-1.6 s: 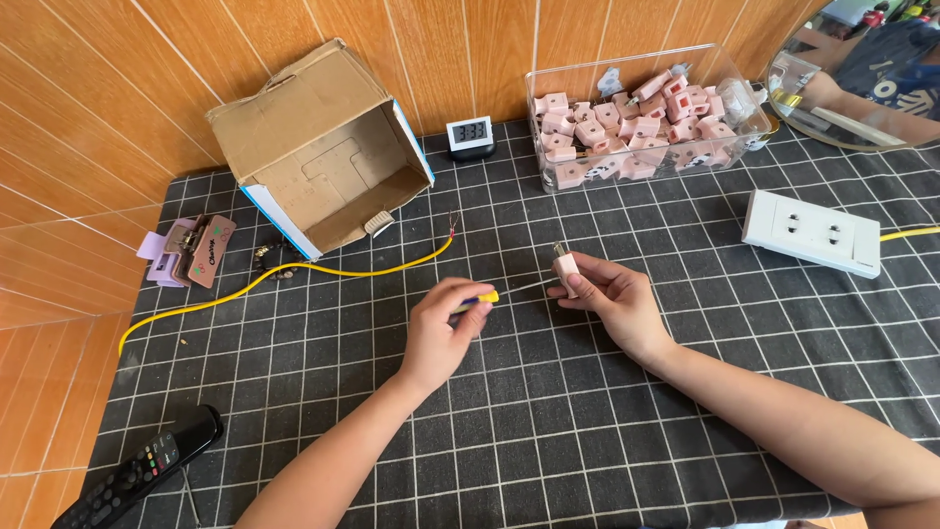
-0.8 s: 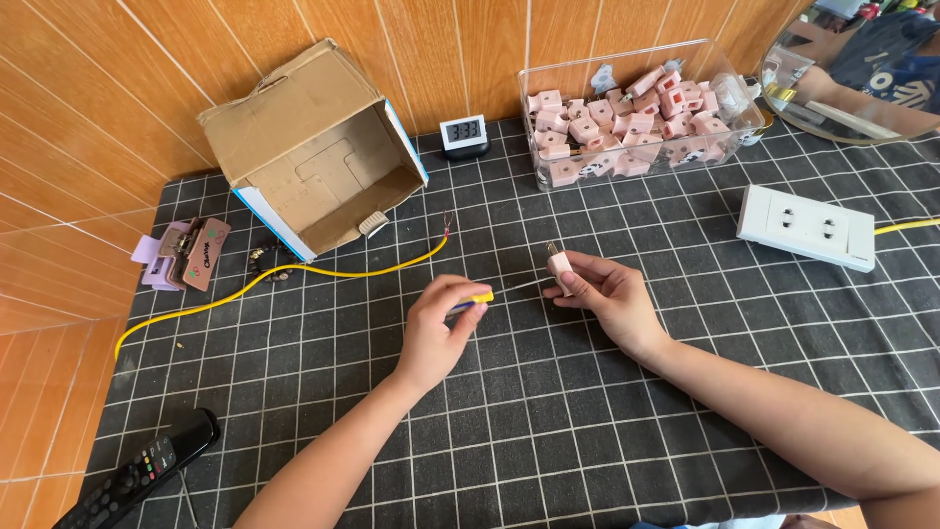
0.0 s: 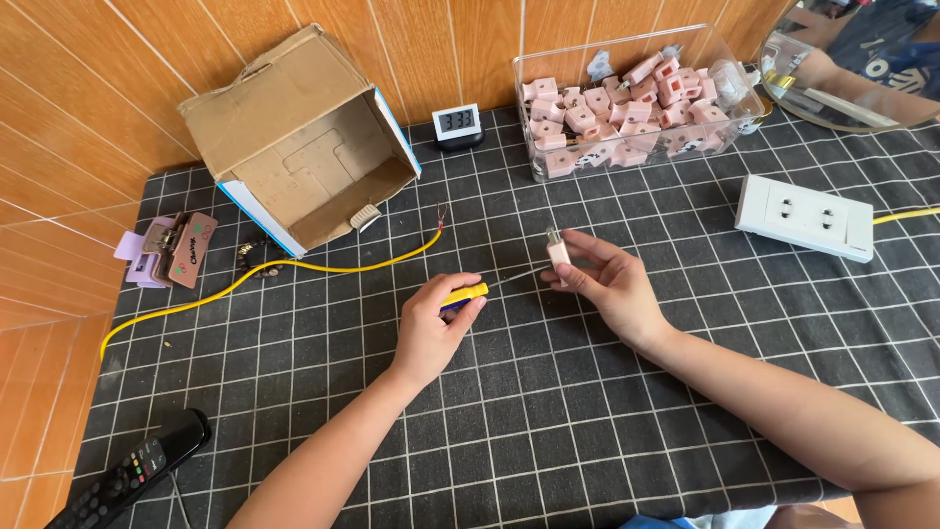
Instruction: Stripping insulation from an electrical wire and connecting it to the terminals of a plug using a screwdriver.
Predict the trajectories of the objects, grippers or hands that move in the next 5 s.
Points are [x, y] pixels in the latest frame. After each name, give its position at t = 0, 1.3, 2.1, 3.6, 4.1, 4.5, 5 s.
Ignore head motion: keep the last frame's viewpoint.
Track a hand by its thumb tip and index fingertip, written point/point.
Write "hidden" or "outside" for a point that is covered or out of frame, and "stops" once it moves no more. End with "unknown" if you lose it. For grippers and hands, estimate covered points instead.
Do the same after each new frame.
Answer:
yellow and blue screwdriver: [479, 289] [474, 292] [493, 328] [497, 329] [500, 329] [502, 335] [503, 338]
pink plug cover half: [555, 257] [553, 272] [498, 297] [501, 298] [509, 300] stops
pink plug base half: [562, 254] hidden [541, 288] [556, 256] [556, 259] [577, 228] [543, 283]
metal plug prong: [554, 235] hidden [547, 268] hidden [557, 282] stops
metal plug prong: hidden hidden [535, 268] [524, 291] stops
left hand: [485, 298]/[480, 276] [479, 295]/[483, 271] [505, 327]/[486, 273] [496, 332]/[491, 275] [497, 332]/[494, 276] [499, 339]/[501, 284] [499, 337]/[501, 283]
right hand: [559, 267]/[564, 233] [571, 269]/[539, 248] [558, 288]/[530, 263] [576, 261]/[559, 244] [571, 259]/[557, 241] [574, 233]/[553, 235] [557, 288]/[540, 286]

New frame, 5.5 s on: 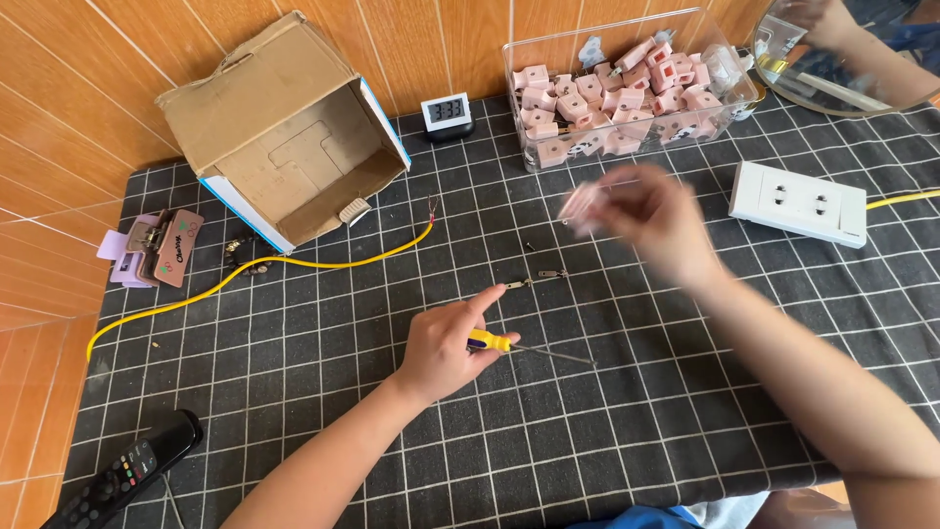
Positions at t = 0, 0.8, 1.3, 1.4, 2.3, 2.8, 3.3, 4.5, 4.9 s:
yellow and blue screwdriver: [502, 344] [497, 332] [497, 332] [496, 332] [496, 330] [496, 328] [480, 297] stops
pink plug cover half: [577, 212] [625, 184] stops
pink plug base half: [586, 200] [654, 152] [627, 171] [626, 171] [648, 168] stops
metal plug prong: [551, 275] [551, 275] [551, 275] [551, 275] [551, 275] [551, 268] [560, 257] stops
left hand: [501, 339]/[504, 285] [502, 329]/[499, 287] [500, 326]/[499, 287] [499, 326]/[500, 286] [498, 327]/[500, 286] [496, 326]/[498, 286] [489, 301]/[480, 266] [476, 296]/[495, 273] [474, 296]/[492, 280]
right hand: [595, 215]/[593, 182] [661, 161]/[669, 145] [642, 186]/[629, 177] [642, 188]/[630, 175] [561, 268]/[537, 238] [559, 279]/[559, 269] [564, 253]/[555, 253] [565, 256]/[563, 250] [565, 258]/[563, 253]

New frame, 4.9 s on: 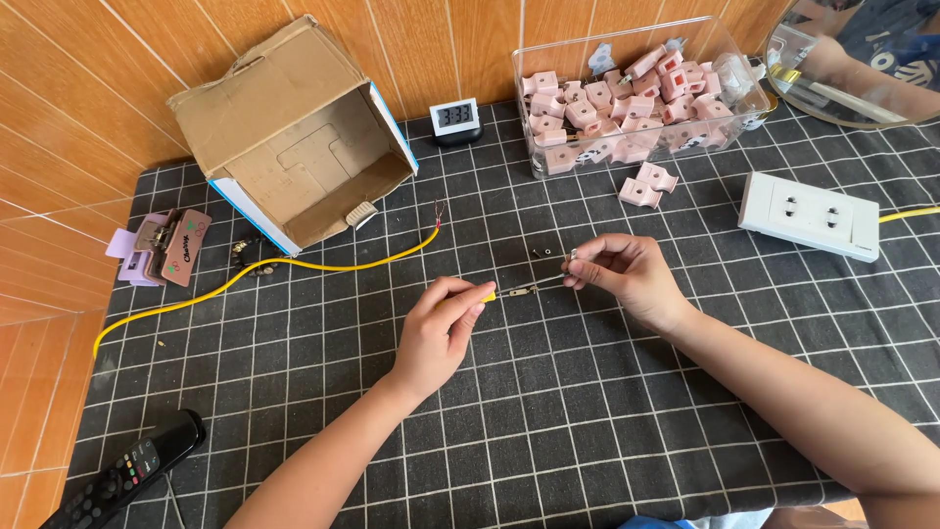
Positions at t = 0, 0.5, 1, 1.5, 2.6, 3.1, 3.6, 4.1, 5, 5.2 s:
yellow and blue screwdriver: [489, 297] [487, 297] [485, 297] [481, 300] [483, 298] [477, 288] [449, 277] stops
metal plug prong: [570, 264] [568, 265] [565, 269] [561, 272] [565, 265] [564, 261] [567, 256] [568, 255] [555, 279] [554, 280]
yellow electrical cable: [272, 260] [272, 260] [272, 260] [272, 260] [272, 260] [272, 260] [272, 260] [274, 274] [294, 343] [295, 342]
left hand: [479, 301]/[497, 286] [480, 304]/[490, 286] [477, 296]/[487, 286] [467, 291]/[478, 280] [483, 302]/[489, 282] [468, 284]/[474, 267] [439, 267]/[435, 261] [399, 270]/[403, 251] [507, 328]/[514, 309] [506, 325]/[517, 311]
right hand: [570, 265]/[569, 260] [571, 268]/[570, 262] [566, 272]/[565, 265] [561, 275]/[559, 268] [563, 266]/[563, 262] [565, 260]/[565, 256] [569, 253]/[570, 248] [571, 252]/[571, 248] [562, 276]/[555, 272] [560, 278]/[553, 276]

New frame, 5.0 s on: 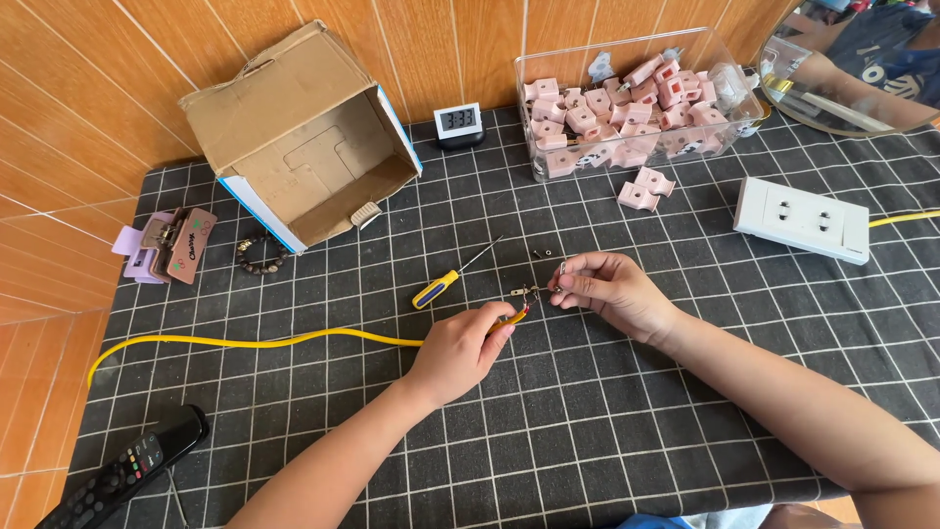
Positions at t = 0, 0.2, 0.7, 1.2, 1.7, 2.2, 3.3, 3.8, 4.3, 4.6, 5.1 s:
yellow and blue screwdriver: [448, 278] [448, 278] [448, 278] [448, 278] [448, 278] [448, 278] [466, 285] [481, 303] [484, 306] [487, 307] [493, 304]
metal plug prong: [557, 281] [556, 282] [554, 292] [551, 298] [552, 301] [553, 292] [567, 271] [560, 277] stops
yellow electrical cable: [301, 336] [302, 336] [305, 324] [306, 325] [306, 323] [305, 334] [317, 328] stops
left hand: [508, 328]/[516, 309] [507, 325]/[519, 311] [508, 324]/[522, 313] [508, 329]/[523, 322] [500, 324]/[521, 317] [512, 335]/[531, 325] [464, 288]/[465, 282] [476, 299]/[480, 298] [483, 311]/[480, 277] [491, 314]/[489, 290] [494, 312]/[503, 298]
right hand: [563, 277]/[556, 274] [561, 280]/[555, 277] [560, 287]/[554, 282] [557, 297]/[551, 290] [558, 300]/[552, 294] [557, 288]/[551, 288] [572, 264]/[568, 261] [565, 271]/[562, 267] stops

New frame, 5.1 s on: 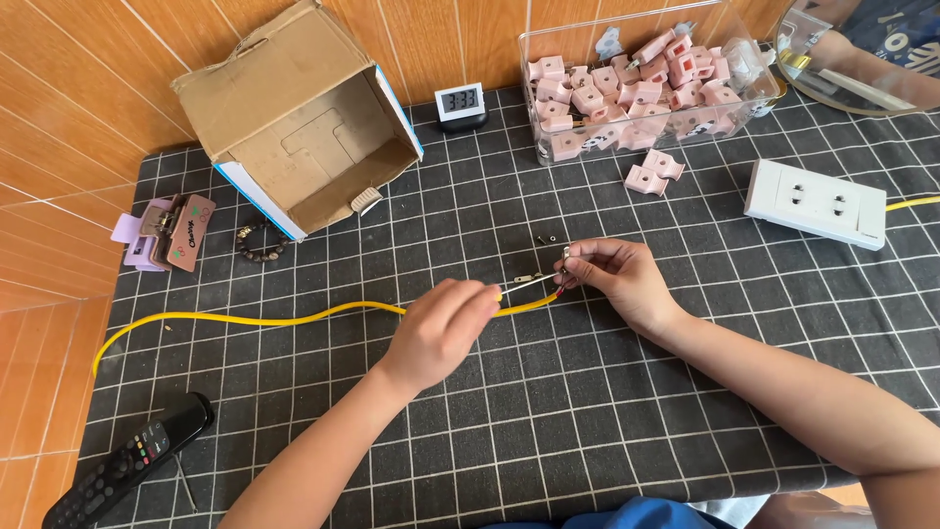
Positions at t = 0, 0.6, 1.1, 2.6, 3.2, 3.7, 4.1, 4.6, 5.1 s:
yellow and blue screwdriver: [496, 294] [502, 299] [498, 319] [487, 288] stops
metal plug prong: [566, 264] [563, 269] [571, 252] [497, 263] stops
metal plug prong: [524, 278] [524, 278] [524, 278] [572, 251] [584, 250] [580, 254] [578, 255] [578, 255] [573, 263]
yellow electrical cable: [320, 314] [320, 319] [324, 319] [298, 306] stops
left hand: [497, 302]/[506, 288] [496, 306]/[508, 290] [504, 313]/[501, 300] [480, 295]/[490, 260] [490, 302]/[494, 280] [482, 292]/[493, 281] [474, 297]/[495, 286] [478, 295]/[495, 282] [492, 303]/[495, 277]
right hand: [567, 261]/[565, 256] [570, 263]/[566, 260] [581, 242]/[570, 239] [576, 250]/[573, 247] [588, 245]/[581, 241] [583, 250]/[574, 247] [579, 253]/[571, 250] [579, 254]/[572, 249] [576, 262]/[571, 262]

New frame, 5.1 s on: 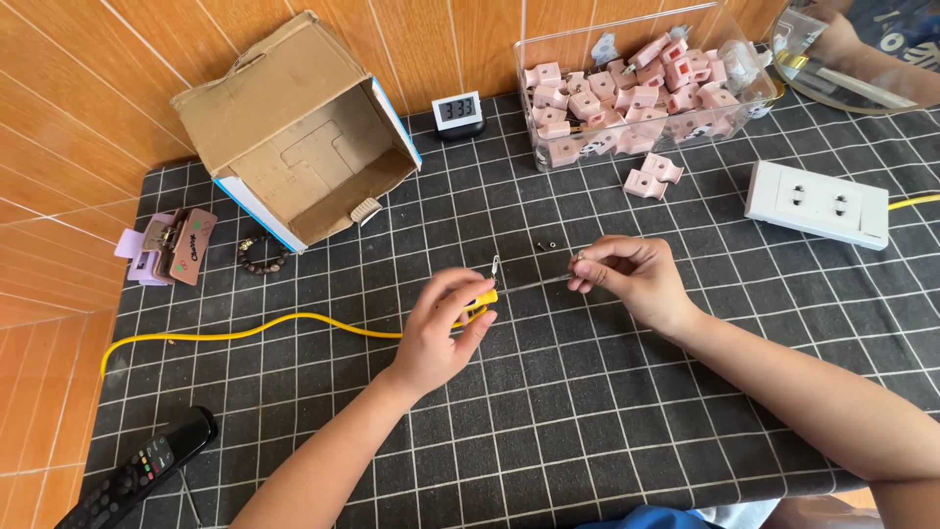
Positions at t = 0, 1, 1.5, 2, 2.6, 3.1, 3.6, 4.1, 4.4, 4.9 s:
yellow and blue screwdriver: [488, 297] [485, 293] [470, 264] [430, 256] [426, 255] [426, 255] [426, 255] [426, 255] [432, 261] [453, 258]
metal plug prong: [495, 269] [495, 269] [495, 269] [495, 269] [526, 247] [555, 265] [549, 262] [550, 263] [561, 254] [580, 218]
metal plug prong: [574, 266] [572, 260] [572, 254] [577, 248] [574, 257] [561, 286] [561, 289] [563, 283] [576, 259] [588, 235]
yellow electrical cable: [301, 314] [301, 314] [301, 314] [301, 314] [311, 333] [327, 338] [329, 340] [327, 342] [328, 327] [324, 324]
left hand: [494, 307]/[496, 281] [473, 287]/[484, 270] [470, 262]/[467, 250] [438, 265]/[430, 250] [506, 306]/[511, 298] [522, 328]/[529, 324] [519, 328]/[526, 321] [521, 326]/[526, 320] [443, 265]/[445, 242] [456, 267]/[455, 247]
right hand: [577, 265]/[573, 265] [572, 261]/[567, 260] [571, 254]/[565, 252] [580, 246]/[573, 242] [575, 255]/[573, 250] [567, 282]/[565, 277] [565, 286]/[561, 280] [568, 280]/[561, 281] [582, 257]/[573, 256] [598, 231]/[589, 230]

